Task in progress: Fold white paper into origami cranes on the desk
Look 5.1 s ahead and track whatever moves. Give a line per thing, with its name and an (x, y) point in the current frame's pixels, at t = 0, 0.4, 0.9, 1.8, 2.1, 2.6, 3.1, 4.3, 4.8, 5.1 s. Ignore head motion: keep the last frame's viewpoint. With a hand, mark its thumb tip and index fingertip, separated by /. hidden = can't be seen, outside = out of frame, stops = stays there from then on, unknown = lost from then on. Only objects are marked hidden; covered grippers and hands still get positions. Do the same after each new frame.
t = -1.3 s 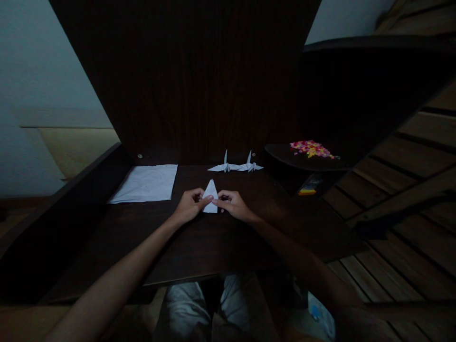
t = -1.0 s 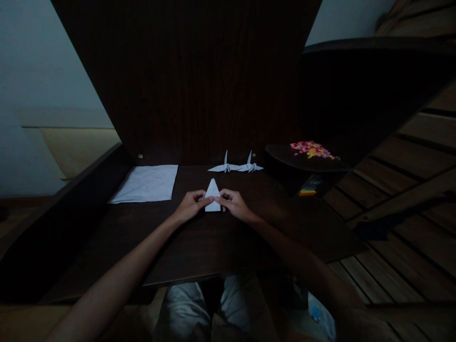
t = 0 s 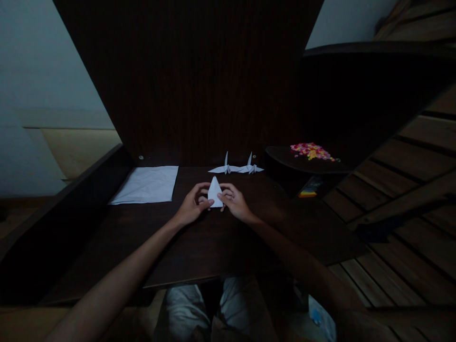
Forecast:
left hand: (215, 202)/(211, 187) (213, 202)/(208, 186) (213, 201)/(209, 193) (211, 198)/(212, 195) (212, 196)/(211, 196) (214, 198)/(207, 193) (212, 196)/(204, 195) (215, 195)/(216, 193) (210, 195)/(206, 181) (210, 193)/(208, 183)
right hand: (218, 196)/(218, 188) (217, 200)/(217, 184) (218, 197)/(221, 195) (222, 199)/(217, 199) (223, 197)/(217, 199) (219, 196)/(226, 191) (219, 196)/(227, 191) (218, 196)/(220, 186) (216, 195)/(216, 181) (215, 195)/(214, 181)

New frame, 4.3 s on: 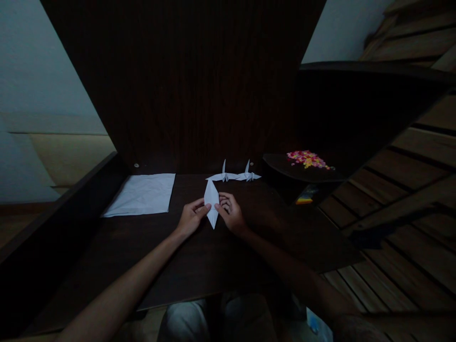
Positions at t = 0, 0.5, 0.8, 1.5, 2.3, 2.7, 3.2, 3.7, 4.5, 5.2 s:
left hand: (213, 206)/(214, 202) (208, 204)/(204, 189) (208, 203)/(206, 192) (208, 203)/(203, 200) (205, 205)/(208, 203) (208, 204)/(198, 198) (210, 206)/(199, 199) (210, 208)/(200, 200) (212, 207)/(211, 211) (211, 204)/(208, 208)
right hand: (216, 206)/(218, 196) (215, 205)/(214, 190) (213, 205)/(212, 190) (214, 203)/(216, 198) (217, 205)/(213, 203) (214, 204)/(212, 200) (213, 205)/(217, 197) (211, 207)/(217, 210) (212, 205)/(218, 212) (216, 203)/(216, 206)

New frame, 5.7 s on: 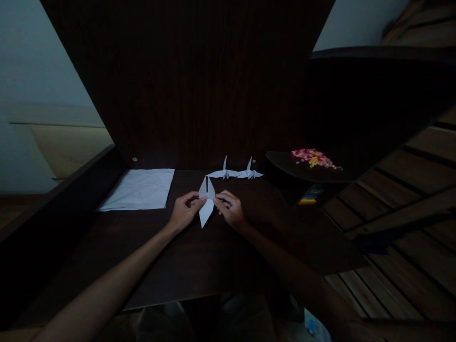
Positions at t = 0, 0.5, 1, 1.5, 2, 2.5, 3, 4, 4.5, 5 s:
white origami paper crane: (207, 201) (207, 205) (208, 204) (209, 202) (209, 201) (209, 196) (209, 198) (211, 211) (211, 216) (211, 217)
left hand: (206, 200)/(206, 199) (207, 202)/(206, 200) (206, 202)/(204, 192) (206, 199)/(201, 190) (207, 201)/(206, 194) (203, 200)/(208, 193) (209, 202)/(207, 201) (216, 213)/(220, 213) (216, 219)/(217, 216) (216, 220)/(218, 216)
right hand: (214, 200)/(211, 200) (213, 202)/(211, 200) (213, 201)/(211, 200) (216, 198)/(214, 197) (215, 198)/(214, 197) (216, 204)/(211, 194) (215, 200)/(216, 199) (219, 201)/(219, 200) (221, 205)/(222, 193) (221, 205)/(226, 198)

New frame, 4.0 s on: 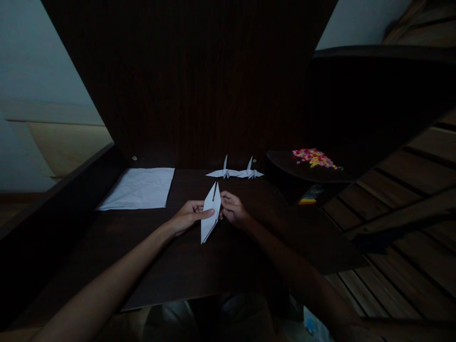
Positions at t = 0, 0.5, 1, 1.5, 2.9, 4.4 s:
white origami paper crane: (211, 211) (211, 215) (211, 217) (207, 205) (210, 202) (214, 215)
left hand: (216, 213)/(220, 212) (216, 219)/(218, 216) (217, 220)/(218, 216) (212, 206)/(211, 204) (213, 204)/(210, 201) (218, 219)/(220, 214)

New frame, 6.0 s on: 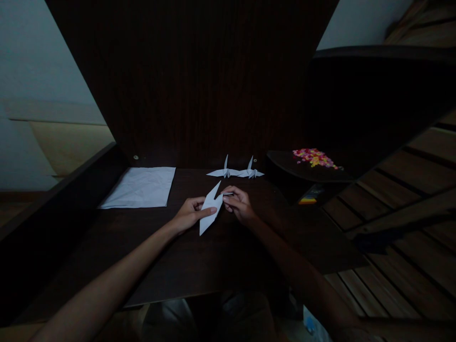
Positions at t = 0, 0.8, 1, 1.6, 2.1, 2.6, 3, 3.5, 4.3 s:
white origami paper crane: (211, 208) (211, 208) (211, 208) (211, 208) (211, 208) (211, 208) (212, 210) (209, 199) (208, 199)
left hand: (217, 211)/(217, 205) (217, 210)/(214, 208) (217, 211)/(215, 207) (217, 211)/(214, 209) (216, 210)/(213, 209) (217, 211)/(215, 208) (218, 214)/(218, 209) (212, 201)/(211, 200) (209, 197)/(208, 195)
right hand: (224, 198)/(223, 195) (221, 197)/(223, 192) (221, 197)/(224, 190) (219, 196)/(220, 200) (222, 194)/(222, 199) (216, 201)/(218, 202) (220, 196)/(221, 204) (212, 204)/(216, 202) (214, 203)/(213, 194)

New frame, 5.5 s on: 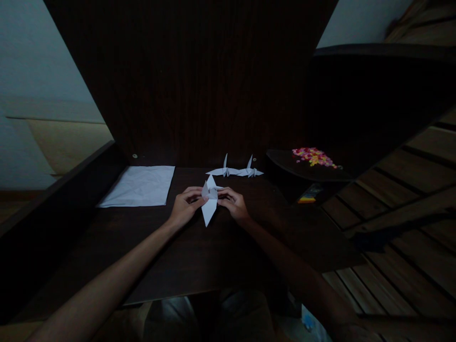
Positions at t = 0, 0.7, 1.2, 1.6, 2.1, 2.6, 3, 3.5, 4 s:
left hand: (209, 199)/(207, 197) (207, 201)/(207, 199) (206, 203)/(207, 203) (206, 202)/(206, 203) (207, 204)/(207, 205) (208, 202)/(210, 204) (210, 200)/(206, 195) (214, 208)/(211, 211) (214, 209)/(211, 214)
right hand: (217, 200)/(217, 197) (216, 202)/(216, 202) (216, 202)/(217, 204) (217, 202)/(217, 203) (216, 205)/(217, 206) (214, 200)/(217, 205) (218, 195)/(220, 202) (214, 202)/(217, 207) (218, 198)/(220, 206)

